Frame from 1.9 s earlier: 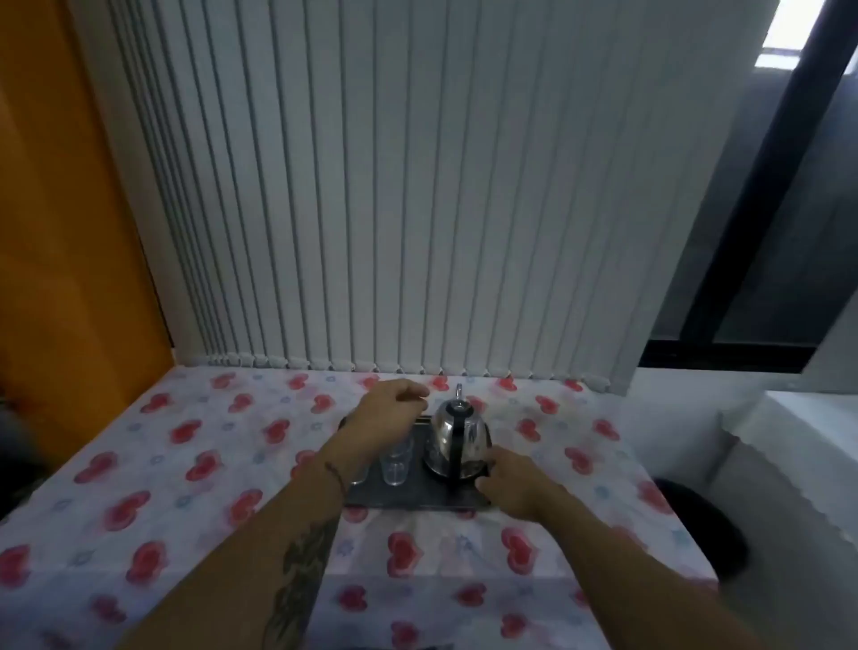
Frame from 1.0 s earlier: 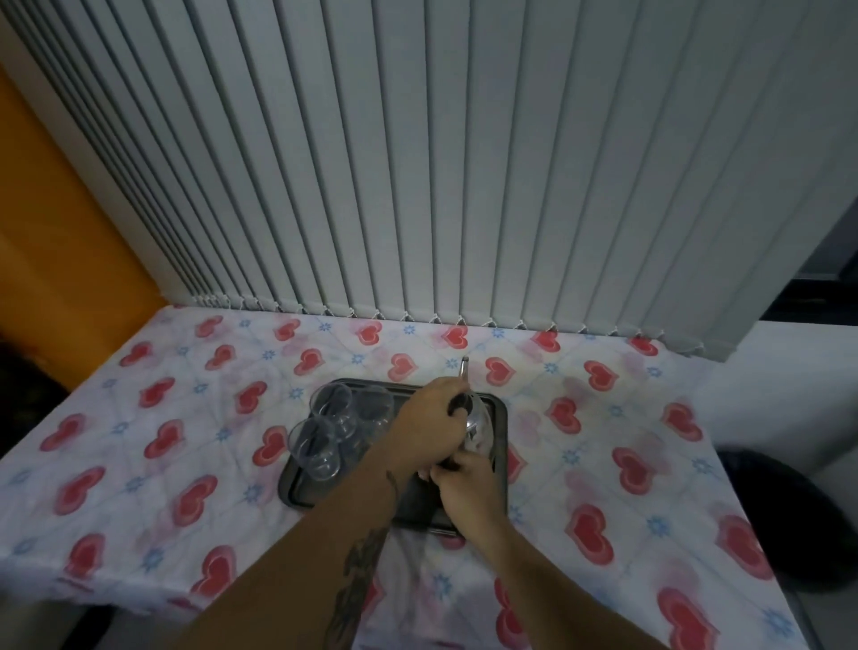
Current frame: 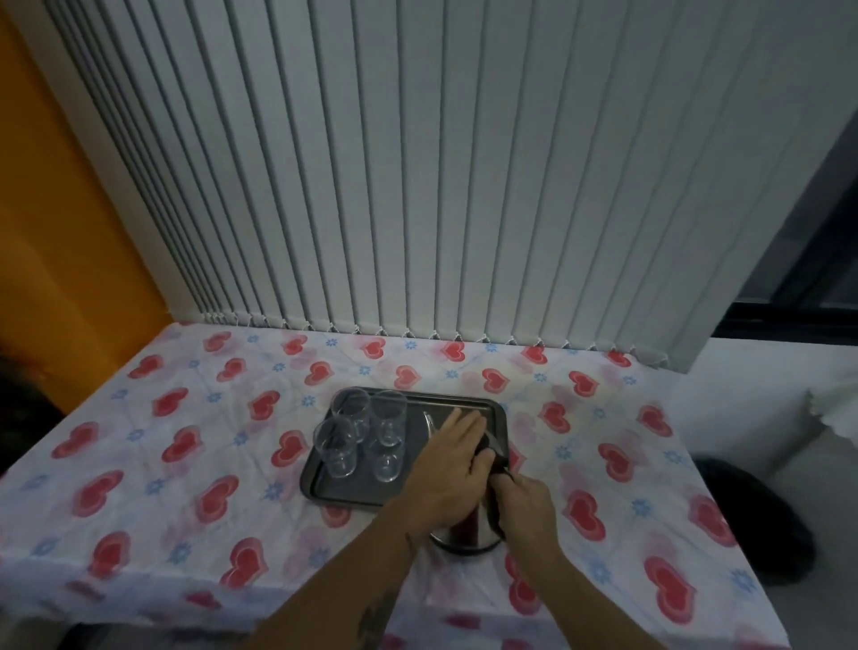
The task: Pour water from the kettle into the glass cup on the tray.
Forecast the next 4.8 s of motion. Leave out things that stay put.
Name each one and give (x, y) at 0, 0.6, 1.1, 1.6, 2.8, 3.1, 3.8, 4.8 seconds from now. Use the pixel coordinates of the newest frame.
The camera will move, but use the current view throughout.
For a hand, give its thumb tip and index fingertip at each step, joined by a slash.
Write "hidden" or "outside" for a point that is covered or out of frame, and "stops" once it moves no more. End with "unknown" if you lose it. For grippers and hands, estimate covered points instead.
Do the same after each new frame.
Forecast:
steel gooseneck kettle with black handle: (473, 499) (461, 502) (482, 497) (480, 493) (479, 487) (478, 488) (475, 493) (456, 491)
left hand: (489, 443)/(480, 407) (440, 441)/(439, 408) (454, 432)/(452, 399) (445, 429)/(454, 411) (436, 437)/(450, 395) (435, 438)/(444, 394) (432, 443)/(443, 400) (425, 438)/(444, 406)
right hand: (496, 481)/(496, 505) (468, 462)/(468, 496) (484, 450)/(482, 480) (481, 443)/(483, 477) (477, 439)/(480, 471) (476, 442)/(482, 473) (473, 449)/(477, 474) (474, 460)/(469, 491)

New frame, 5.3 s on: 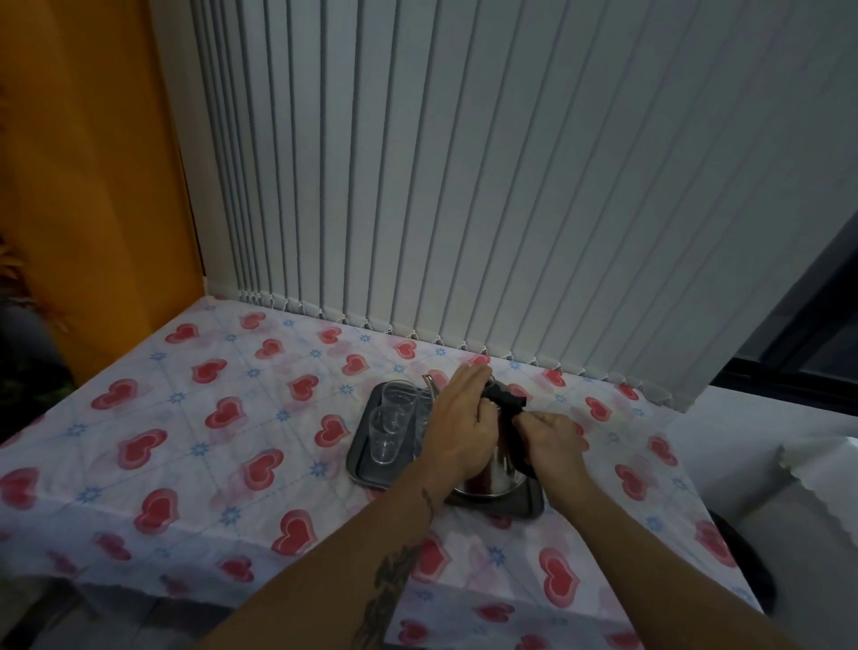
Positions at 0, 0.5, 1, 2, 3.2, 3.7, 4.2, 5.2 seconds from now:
steel gooseneck kettle with black handle: (495, 446) (489, 446) (508, 434) (517, 435) (514, 439) (502, 442) (493, 420) (499, 401)
left hand: (486, 399)/(488, 367) (461, 400)/(462, 372) (472, 391)/(473, 358) (477, 389)/(478, 359) (478, 388)/(482, 360) (473, 387)/(478, 360) (470, 360)/(475, 337) (468, 359)/(464, 333)
right hand: (515, 421)/(512, 438) (494, 403)/(500, 424) (506, 389)/(516, 405) (511, 386)/(530, 404) (511, 391)/(525, 410) (509, 399)/(526, 416) (510, 385)/(516, 399) (490, 354)/(502, 369)

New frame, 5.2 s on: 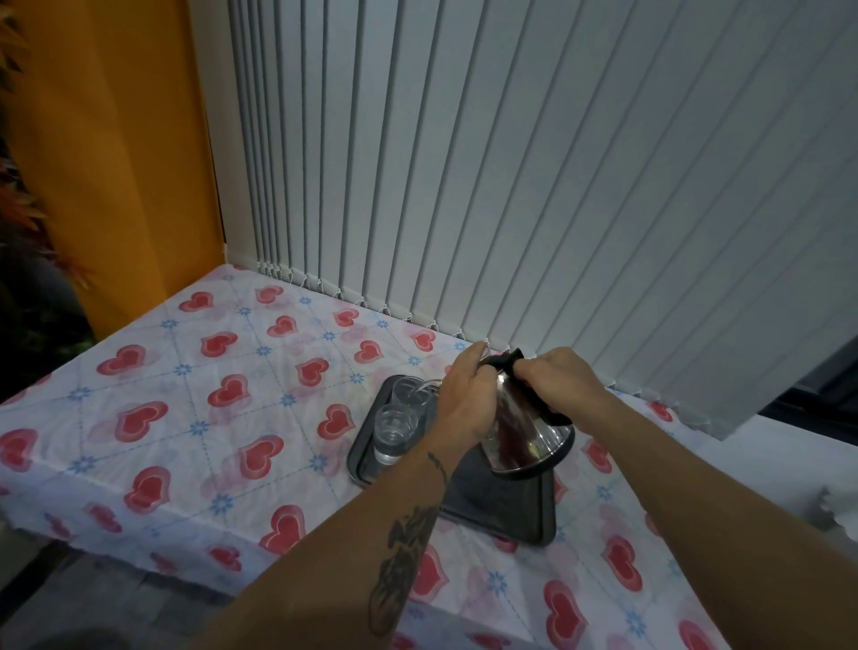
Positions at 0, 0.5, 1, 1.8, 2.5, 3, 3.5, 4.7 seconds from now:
steel gooseneck kettle with black handle: (520, 422) (531, 408) (530, 406) (533, 410) (530, 415) (519, 422) (551, 429) (577, 416)
left hand: (489, 371)/(488, 339) (492, 361)/(491, 332) (487, 362)/(488, 332) (492, 366)/(496, 335) (497, 362)/(502, 331) (511, 362)/(514, 334) (527, 385)/(529, 352) (531, 382)/(522, 343)
right hand: (515, 367)/(527, 387) (518, 354)/(533, 373) (518, 354)/(533, 371) (525, 360)/(543, 377) (531, 363)/(548, 381) (542, 391)/(544, 404) (557, 384)/(559, 407) (558, 358)/(579, 385)

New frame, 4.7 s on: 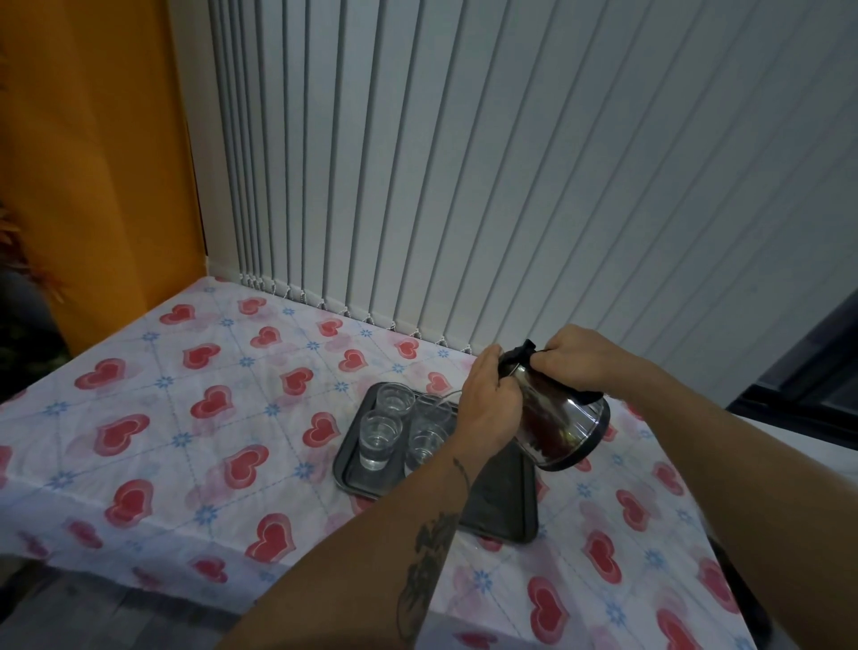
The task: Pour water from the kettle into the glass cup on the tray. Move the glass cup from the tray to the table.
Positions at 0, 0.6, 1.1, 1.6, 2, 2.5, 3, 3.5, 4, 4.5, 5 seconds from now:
steel gooseneck kettle with black handle: (552, 413) (555, 413) (553, 416) (554, 418) (553, 421) (540, 429) (521, 463) (505, 473) (513, 457) (513, 444) (499, 425)
left hand: (509, 382)/(500, 346) (510, 382)/(502, 345) (512, 386)/(510, 352) (513, 383)/(507, 348) (516, 384)/(509, 349) (511, 387)/(505, 353) (522, 397)/(521, 380) (539, 405)/(528, 396) (540, 419)/(532, 407) (537, 411)/(536, 402) (500, 433)/(508, 420)
right hand: (534, 359)/(553, 383) (535, 358)/(554, 380) (535, 361)/(556, 383) (541, 365)/(562, 387) (541, 368)/(559, 390) (537, 381)/(552, 401) (552, 434)/(555, 447) (531, 465)/(522, 471) (515, 480)/(519, 491) (508, 463)/(506, 468) (522, 515)/(527, 510)

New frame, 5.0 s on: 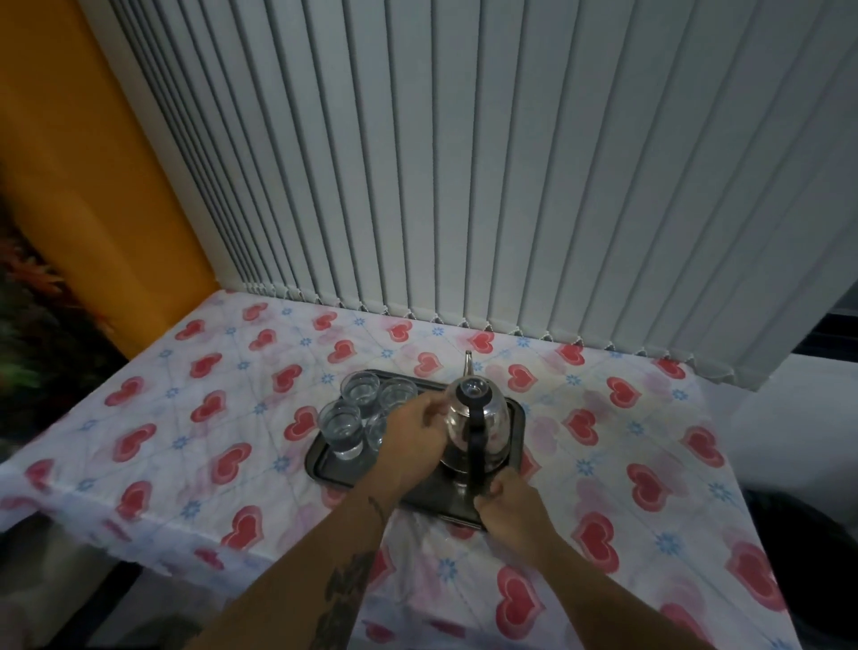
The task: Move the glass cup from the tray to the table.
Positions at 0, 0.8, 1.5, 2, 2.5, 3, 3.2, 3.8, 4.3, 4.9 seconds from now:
clear glass cup: (342, 430) (340, 428) (345, 427) (280, 408) (206, 427) stops
clear glass cup: (381, 436) (386, 439) (389, 446) (325, 391) (281, 334) (301, 333) stops
left hand: (438, 417)/(452, 400) (326, 442)/(313, 418) (345, 435)/(335, 406) (289, 416)/(271, 394) (222, 426)/(195, 407) (221, 428)/(195, 412) (223, 429)/(195, 411) (217, 418)/(177, 385) (276, 397)/(285, 380) (355, 417)/(353, 375)
right hand: (482, 501)/(487, 495) (360, 454)/(399, 418) (361, 456)/(388, 425) (301, 404)/(321, 376) (260, 337)/(285, 318) (285, 337)/(305, 317) (285, 335)/(304, 315) (293, 336)/(321, 311) (344, 451)/(334, 427) (357, 415)/(397, 394)

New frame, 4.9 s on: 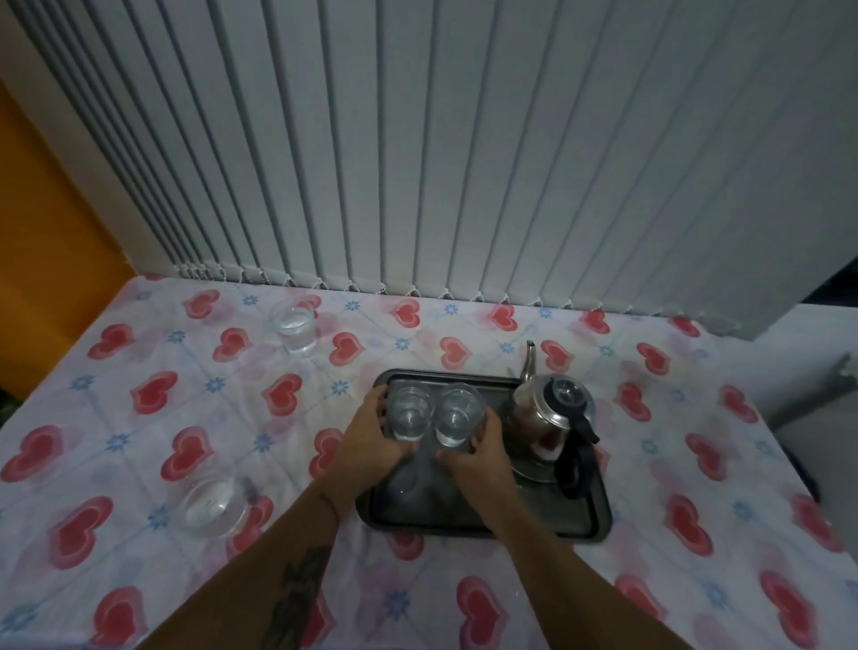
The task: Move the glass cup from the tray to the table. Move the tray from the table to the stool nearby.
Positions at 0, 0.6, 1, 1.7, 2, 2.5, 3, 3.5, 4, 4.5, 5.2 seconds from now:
steel gooseneck kettle with black handle: (548, 422) (548, 422) (548, 422) (548, 422) (548, 422) (548, 422) (548, 422) (548, 422) (548, 422) (543, 430) (482, 431)
clear glass cup: (408, 413) (405, 410) (425, 373) (669, 332) (662, 342) (638, 338) (637, 338) (657, 341) (646, 344) stops
clear glass cup: (457, 417) (458, 418) (513, 436) (742, 476) (723, 501) (730, 503) (721, 505) stops
left hand: (427, 449)/(404, 392) (427, 433)/(413, 386) (447, 403)/(435, 349) (716, 355)/(694, 302) (700, 365)/(678, 324) (676, 358)/(650, 323) (673, 361)/(651, 324) (692, 345)/(650, 313) (610, 363)/(604, 342) (391, 501)/(372, 463) (376, 491)/(370, 464)
right hand: (432, 448)/(463, 408) (432, 431)/(453, 398) (496, 471)/(507, 413) (724, 502)/(733, 450) (709, 524)/(726, 482) (716, 518)/(732, 481) (706, 521)/(721, 479) (779, 536)/(787, 456) (630, 454)/(636, 409) (553, 442)/(568, 400) (514, 451)/(550, 410)

